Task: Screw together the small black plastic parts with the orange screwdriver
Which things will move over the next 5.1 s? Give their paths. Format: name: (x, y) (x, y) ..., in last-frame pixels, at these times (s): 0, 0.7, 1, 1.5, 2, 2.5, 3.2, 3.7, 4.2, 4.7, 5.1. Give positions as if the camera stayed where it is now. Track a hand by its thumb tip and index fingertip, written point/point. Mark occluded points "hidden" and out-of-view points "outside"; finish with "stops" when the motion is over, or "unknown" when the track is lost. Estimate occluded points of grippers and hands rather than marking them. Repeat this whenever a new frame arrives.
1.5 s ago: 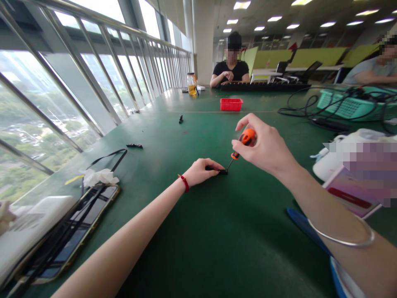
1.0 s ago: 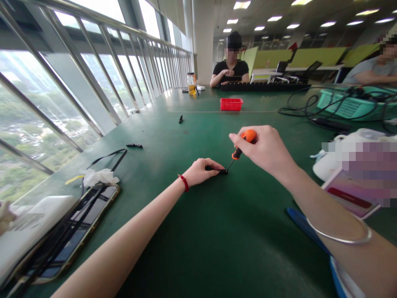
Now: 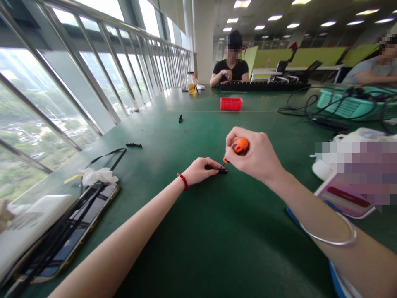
orange and black screwdriver: (234, 151) (234, 152) (236, 152) (235, 152) (234, 152) (234, 152) (263, 183) (263, 183) (261, 179) (239, 185) (238, 181)
right hand: (226, 150)/(229, 150) (222, 146)/(230, 147) (221, 147)/(230, 142) (224, 147)/(231, 147) (223, 146)/(230, 144) (225, 150)/(229, 155) (260, 179)/(257, 183) (261, 180)/(257, 185) (258, 177)/(262, 173) (239, 185)/(235, 184) (246, 182)/(241, 180)

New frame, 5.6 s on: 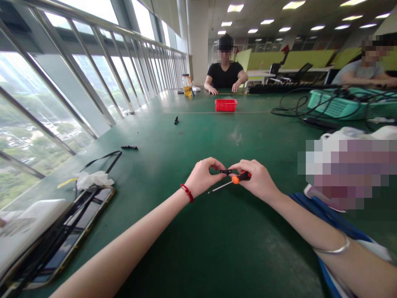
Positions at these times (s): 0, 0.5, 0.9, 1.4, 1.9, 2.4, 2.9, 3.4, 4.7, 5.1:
orange and black screwdriver: (237, 179) (238, 177) (236, 181) (238, 179) (254, 159) (255, 156) (251, 157) (249, 158) (260, 132) (243, 137)
small black plastic part: (227, 171) (226, 170) (224, 170) (227, 172) (225, 175) (200, 170) (139, 173) (140, 173) (216, 168) (217, 169)
left hand: (225, 174)/(225, 172) (222, 171)/(222, 170) (220, 171)/(218, 170) (226, 174)/(223, 173) (225, 180)/(223, 179) (200, 174)/(199, 175) (137, 173)/(133, 174) (138, 173)/(134, 174) (217, 171)/(216, 170) (217, 172)/(217, 171)
right hand: (232, 176)/(230, 172) (233, 176)/(230, 173) (230, 176)/(224, 169) (231, 175)/(229, 173) (240, 161)/(245, 158) (244, 157)/(250, 157) (241, 159)/(246, 161) (240, 162)/(244, 163) (258, 118)/(263, 125) (241, 125)/(245, 132)

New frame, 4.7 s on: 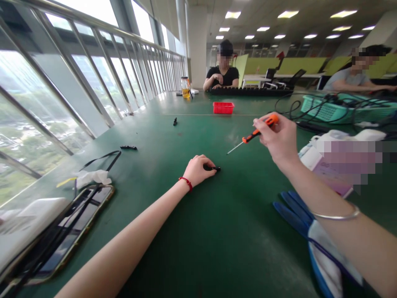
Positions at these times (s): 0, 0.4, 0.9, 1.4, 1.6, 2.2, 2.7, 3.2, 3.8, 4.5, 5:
orange and black screwdriver: (254, 133) (239, 138) (234, 142) stops
right hand: (253, 120)/(257, 127) (237, 127)/(241, 133) (232, 132)/(237, 137) (226, 137)/(229, 134) (224, 132)/(231, 138) (228, 135)/(229, 133) (224, 132)/(230, 139) (226, 134)/(230, 135) (227, 138)/(229, 137) (227, 137)/(229, 137) (226, 131)/(232, 141)

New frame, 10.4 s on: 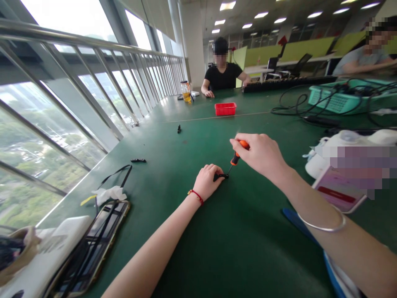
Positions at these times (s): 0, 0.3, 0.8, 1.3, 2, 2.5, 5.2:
left hand: (222, 178)/(222, 176) (222, 178)/(222, 176) (221, 179)/(222, 176) (221, 178)/(222, 177) (220, 179)/(222, 177) (220, 179)/(222, 177) outside
right hand: (232, 142)/(238, 151) (229, 143)/(236, 150) (230, 144)/(235, 151) (236, 145)/(234, 144) (235, 145)/(236, 143) (229, 145)/(236, 149) (229, 147)/(232, 149)

